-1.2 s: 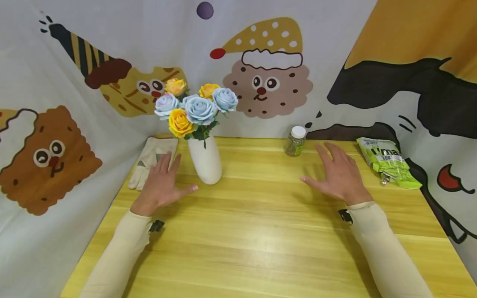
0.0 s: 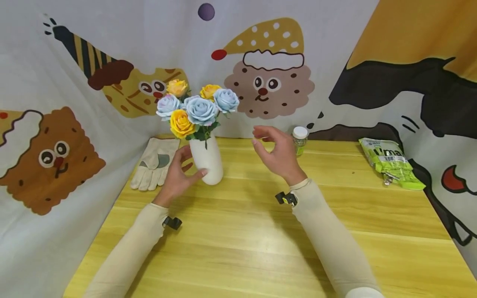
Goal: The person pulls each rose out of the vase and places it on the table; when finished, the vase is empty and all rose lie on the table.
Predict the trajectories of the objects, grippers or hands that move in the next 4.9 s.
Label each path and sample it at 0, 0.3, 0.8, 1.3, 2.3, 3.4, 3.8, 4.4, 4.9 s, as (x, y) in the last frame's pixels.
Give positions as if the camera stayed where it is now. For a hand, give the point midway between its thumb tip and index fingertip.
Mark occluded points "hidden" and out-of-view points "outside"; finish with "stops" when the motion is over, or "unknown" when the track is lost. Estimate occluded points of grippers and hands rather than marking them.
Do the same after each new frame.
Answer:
light blue rose: (227, 100) (227, 100) (225, 101) (224, 105) (265, 81) (298, 109) (264, 124) (241, 149) (244, 158)
right hand: (255, 134) (238, 127) (217, 124) (215, 126) (242, 102) (279, 129) (256, 146) (241, 168) (244, 177)

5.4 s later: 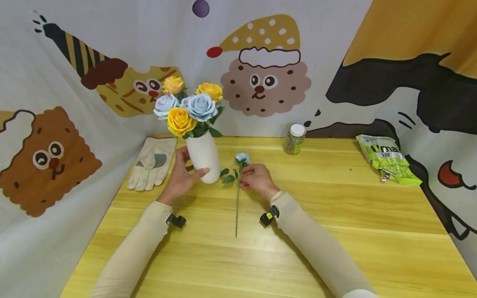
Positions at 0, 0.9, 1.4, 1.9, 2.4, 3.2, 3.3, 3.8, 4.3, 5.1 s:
yellow rose: (209, 92) (209, 92) (209, 92) (206, 92) (208, 93) (213, 87) (215, 83) (263, 77) (294, 84) (307, 96)
right hand: (241, 174) (229, 137) (218, 119) (211, 118) (209, 122) (212, 114) (214, 111) (238, 99) (264, 100) (287, 119)

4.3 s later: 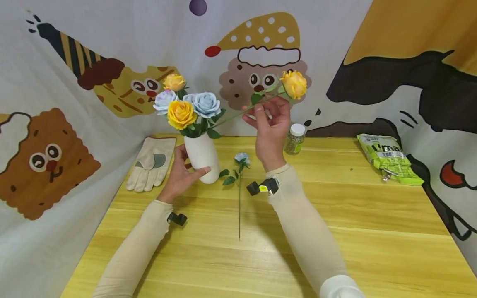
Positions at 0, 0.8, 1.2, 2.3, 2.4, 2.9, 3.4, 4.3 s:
yellow rose: (294, 84) (307, 97) (282, 114) (260, 154) stops
right hand: (263, 101) (286, 120) (276, 139) (262, 172) (262, 172) (262, 172) (263, 159) (221, 143)

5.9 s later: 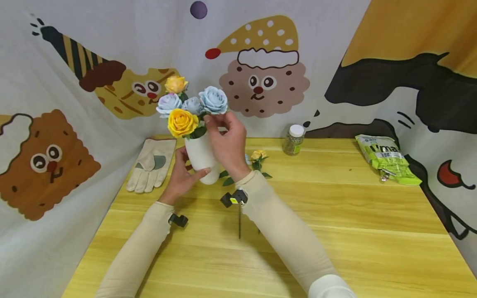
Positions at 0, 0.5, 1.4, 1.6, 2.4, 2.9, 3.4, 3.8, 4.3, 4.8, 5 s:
light blue rose: (213, 100) (240, 90) (327, 111) (327, 117) (286, 135) (282, 147) (277, 154) stops
right hand: (208, 115) (229, 104) (304, 116) (307, 124) (285, 148) (285, 159) (280, 165) (279, 167) (283, 166) (282, 152) (274, 147)

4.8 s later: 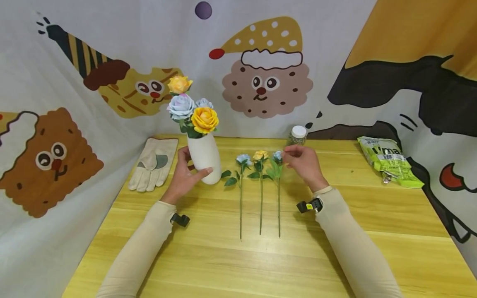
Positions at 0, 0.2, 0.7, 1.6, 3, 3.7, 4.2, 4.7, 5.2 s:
yellow rose: (204, 120) (204, 120) (204, 120) (204, 120) (270, 98) (314, 118) (320, 121) (302, 134) (298, 150)
right hand: (284, 153) (277, 147) (250, 139) (203, 135) (247, 111) (286, 121) (301, 132) (298, 151) (300, 167)

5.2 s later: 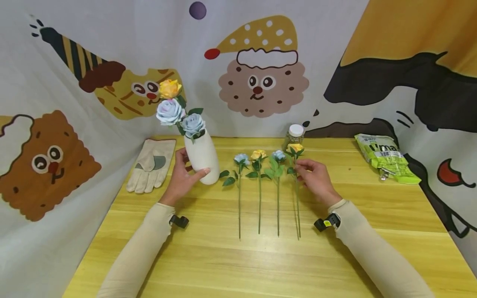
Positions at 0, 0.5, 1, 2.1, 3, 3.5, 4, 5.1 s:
light blue rose: (194, 124) (194, 124) (194, 124) (194, 124) (194, 124) (194, 124) (192, 125) (202, 105)
right hand: (297, 165) (297, 170) (291, 170) (296, 156) (240, 138) (209, 133) (197, 140) (200, 117)

